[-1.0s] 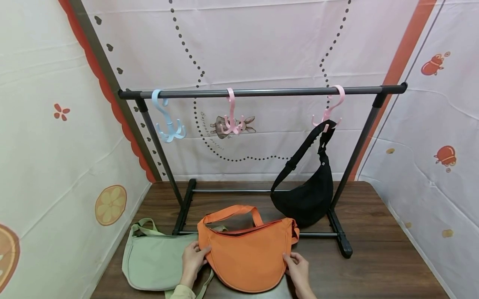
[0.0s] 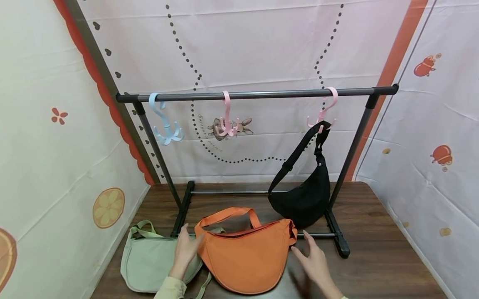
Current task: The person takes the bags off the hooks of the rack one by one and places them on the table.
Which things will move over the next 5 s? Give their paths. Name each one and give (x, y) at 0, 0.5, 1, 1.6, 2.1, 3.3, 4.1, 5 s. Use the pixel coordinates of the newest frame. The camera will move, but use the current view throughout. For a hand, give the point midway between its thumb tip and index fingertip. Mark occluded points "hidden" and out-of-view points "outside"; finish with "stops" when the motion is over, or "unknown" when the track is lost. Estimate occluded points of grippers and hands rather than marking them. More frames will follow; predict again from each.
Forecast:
left hand: (191, 229) (233, 192) (288, 166) (322, 135) (336, 104) (333, 95) stops
right hand: (296, 239) (298, 232) (304, 232) (304, 233) (305, 245) (304, 232) (319, 184) (325, 130)

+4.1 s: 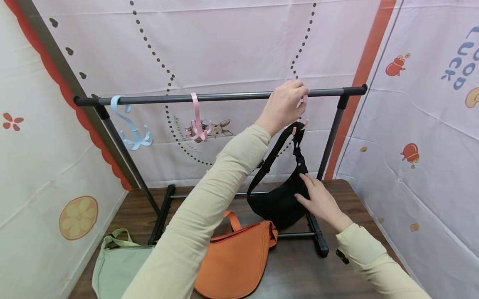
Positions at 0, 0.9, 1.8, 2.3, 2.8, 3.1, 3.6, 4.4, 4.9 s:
black crescent shoulder bag: (283, 203) (283, 203) (284, 204) (283, 198) (285, 201) (284, 202) (292, 211) (281, 206) (284, 219)
left hand: (303, 98) (304, 95) (304, 95) (305, 96) (304, 95) (305, 93) (292, 112) (238, 203) (245, 221)
right hand: (296, 185) (300, 130) (310, 113) (311, 102) (315, 108) (322, 104) (327, 91) (316, 78) (316, 73)

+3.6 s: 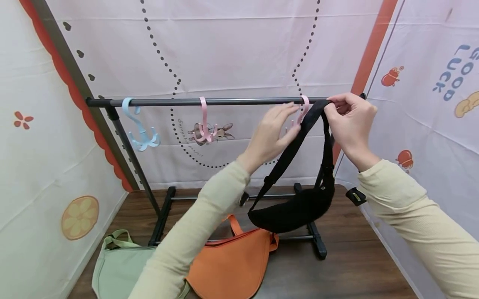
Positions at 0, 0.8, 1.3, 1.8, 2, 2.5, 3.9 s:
black crescent shoulder bag: (294, 211) (282, 207) (285, 220) (279, 220) (282, 225) (276, 233) (272, 228)
left hand: (296, 118) (241, 204) (247, 221) (237, 223) (235, 224) (225, 229) (218, 227)
right hand: (328, 99) (320, 87) (320, 82) (328, 107) (327, 115) (320, 139) (305, 224)

